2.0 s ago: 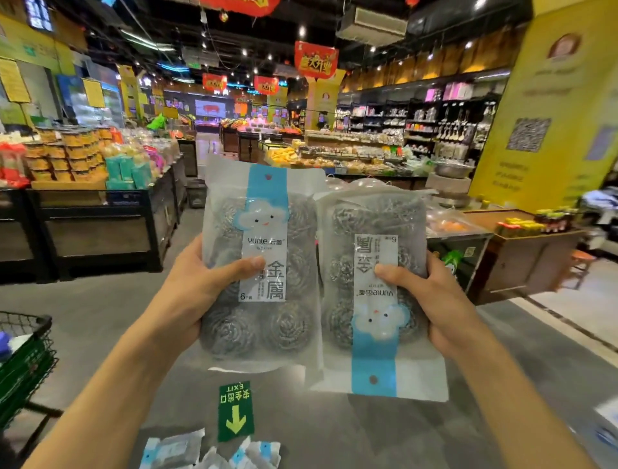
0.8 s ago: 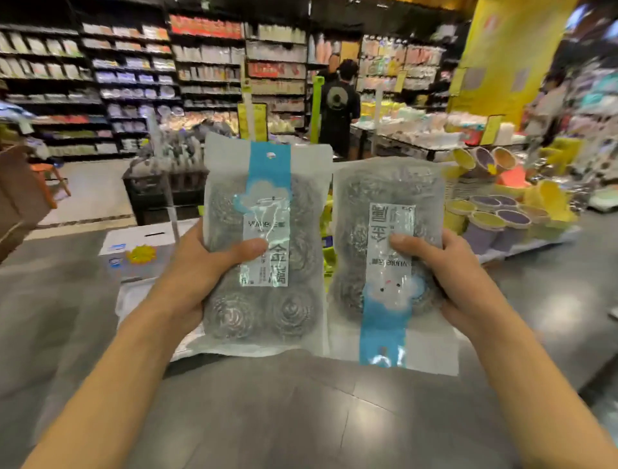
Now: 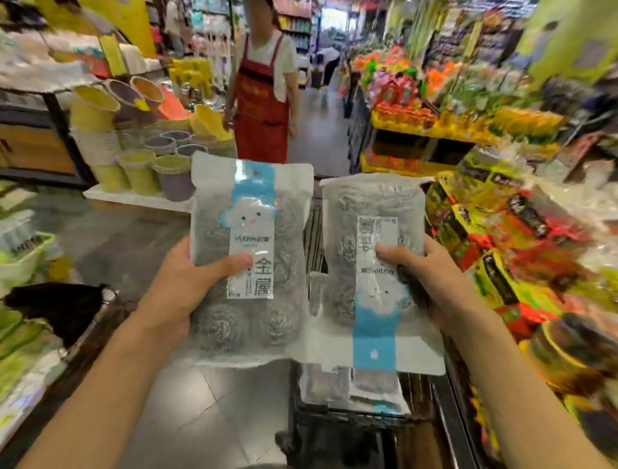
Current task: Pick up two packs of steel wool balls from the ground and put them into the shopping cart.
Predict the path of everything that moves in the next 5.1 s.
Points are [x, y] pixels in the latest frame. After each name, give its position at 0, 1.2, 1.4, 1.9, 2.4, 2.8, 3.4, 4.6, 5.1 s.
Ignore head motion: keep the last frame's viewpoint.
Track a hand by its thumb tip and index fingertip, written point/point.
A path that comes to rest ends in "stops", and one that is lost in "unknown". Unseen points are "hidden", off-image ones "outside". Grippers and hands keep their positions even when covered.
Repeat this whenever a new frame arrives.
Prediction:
white and blue steel wool pack: [251, 261] [336, 277] [331, 286] [328, 291] [334, 285] [340, 261] [340, 261] hidden hidden
white and blue steel wool pack: [377, 273] [382, 286] [371, 295] [366, 301] [368, 292] [370, 267] [370, 267] hidden hidden
left hand: [257, 262]/[241, 234] [338, 276]/[332, 268] [333, 283]/[327, 276] [331, 288]/[318, 282] [336, 287]/[332, 268] [357, 250]/[350, 231] [462, 298]/[479, 263] unknown
right hand: [377, 251]/[376, 235] [380, 279]/[380, 274] [368, 289]/[370, 283] [362, 293]/[372, 290] [367, 279]/[380, 272] [390, 250]/[408, 253] [491, 331]/[574, 354] unknown

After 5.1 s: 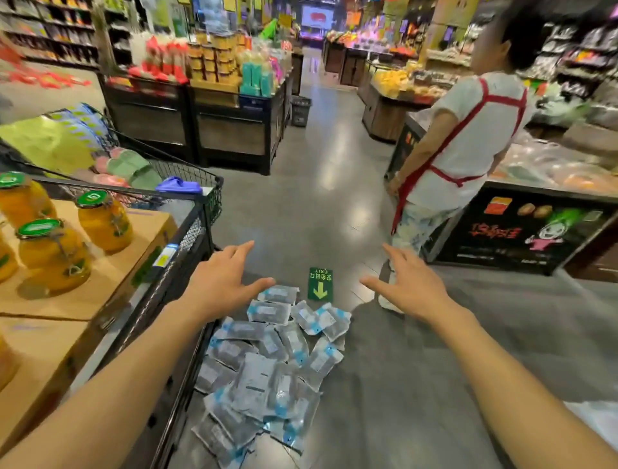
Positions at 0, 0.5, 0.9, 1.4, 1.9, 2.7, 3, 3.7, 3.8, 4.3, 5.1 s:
white and blue steel wool pack: [254, 384] [254, 384] [254, 384] [254, 384] [254, 388] [257, 384] [276, 394] [262, 378] [261, 368] [267, 259] [372, 257]
white and blue steel wool pack: [282, 392] [282, 392] [282, 392] [282, 392] [280, 392] [284, 393] [292, 402] [299, 381] [302, 371] [328, 271] [481, 306]
left hand: [275, 279]/[250, 238] [287, 272]/[272, 247] [276, 348]/[268, 325] [269, 367]/[262, 346] [258, 379]/[248, 364] [256, 371]/[259, 377] [276, 387]/[272, 383] [265, 374]/[264, 367] [263, 364]/[263, 356] [269, 253]/[267, 244] [382, 248]/[383, 239]
right hand: [357, 275]/[382, 241] [313, 277]/[327, 255] [290, 344]/[301, 322] [288, 366]/[300, 346] [283, 384]/[293, 381] [279, 386]/[287, 383] [284, 385]/[288, 381] [299, 372]/[306, 365] [300, 363]/[309, 355] [323, 261]/[336, 253] [488, 288]/[513, 284]

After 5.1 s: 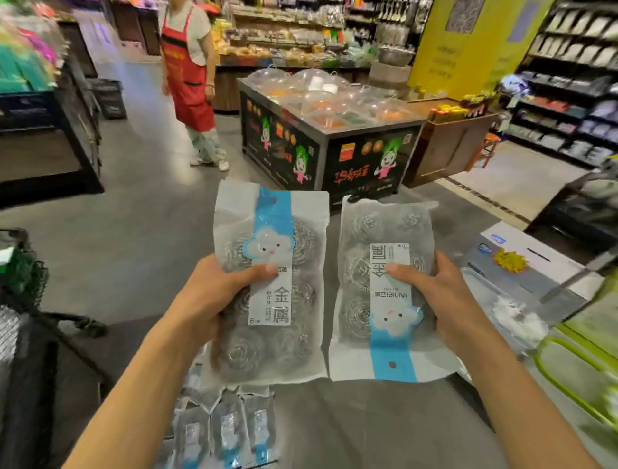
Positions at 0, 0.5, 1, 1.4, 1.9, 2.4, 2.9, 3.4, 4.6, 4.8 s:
white and blue steel wool pack: [269, 285] [488, 318] outside hidden hidden hidden hidden hidden hidden hidden
white and blue steel wool pack: [388, 290] outside hidden hidden hidden hidden hidden hidden hidden hidden
left hand: [277, 275]/[273, 258] [505, 311]/[493, 291] outside unknown
right hand: [385, 266]/[400, 250] outside unknown

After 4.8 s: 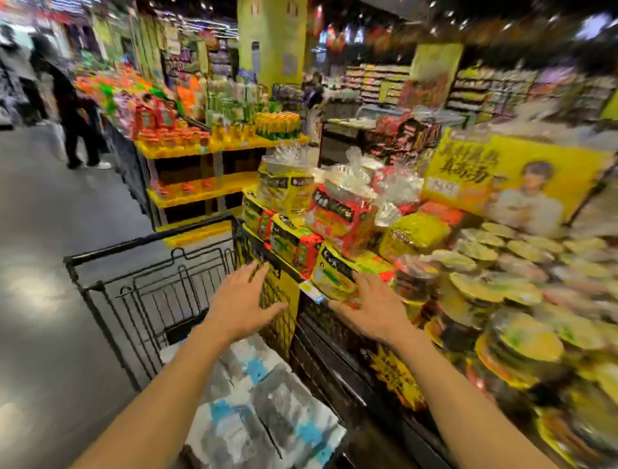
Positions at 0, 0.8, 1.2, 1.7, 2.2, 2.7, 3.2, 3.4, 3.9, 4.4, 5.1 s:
left hand: [292, 299]/[266, 258] outside unknown

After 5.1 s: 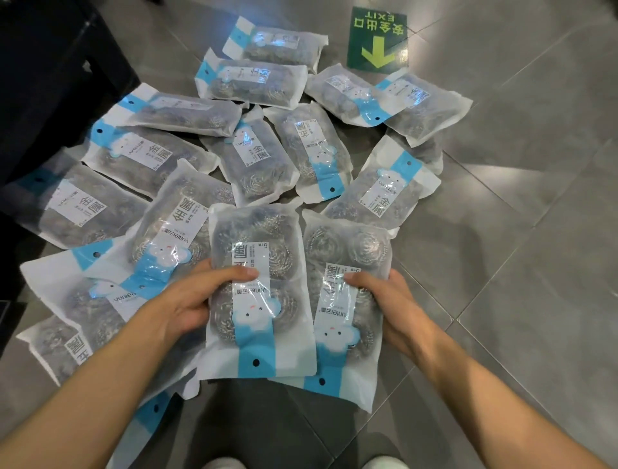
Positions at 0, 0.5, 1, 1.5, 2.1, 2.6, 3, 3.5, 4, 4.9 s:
white and blue steel wool pack: [257, 290] [243, 248] hidden hidden hidden hidden hidden hidden hidden hidden
white and blue steel wool pack: [342, 308] [378, 266] hidden hidden hidden hidden hidden hidden hidden hidden
left hand: [261, 282]/[255, 262] [246, 241]/[251, 217] unknown
right hand: [345, 282]/[344, 268] [390, 235]/[383, 219] unknown

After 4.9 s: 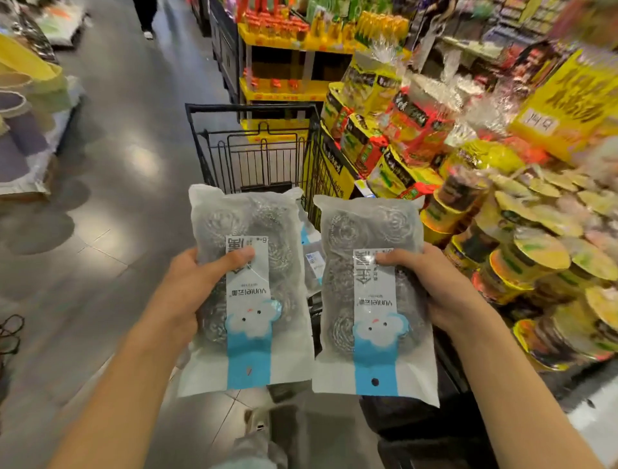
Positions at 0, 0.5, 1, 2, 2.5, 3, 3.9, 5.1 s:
white and blue steel wool pack: [249, 290] [273, 207] [276, 193] [257, 224] [260, 223] [276, 186] hidden hidden
white and blue steel wool pack: [373, 298] [349, 206] [325, 185] [296, 219] [296, 216] [306, 185] hidden hidden
left hand: [253, 253]/[246, 249] [273, 182]/[265, 187] [276, 175]/[265, 180] [259, 210]/[250, 211] [255, 207]/[239, 203] [287, 162]/[272, 148] [461, 187]/[461, 162] unknown
right hand: [377, 260]/[372, 247] [351, 186]/[347, 181] [323, 171]/[321, 166] [290, 202]/[293, 204] [298, 201]/[307, 193] [313, 159]/[322, 150] [523, 227]/[581, 234] unknown

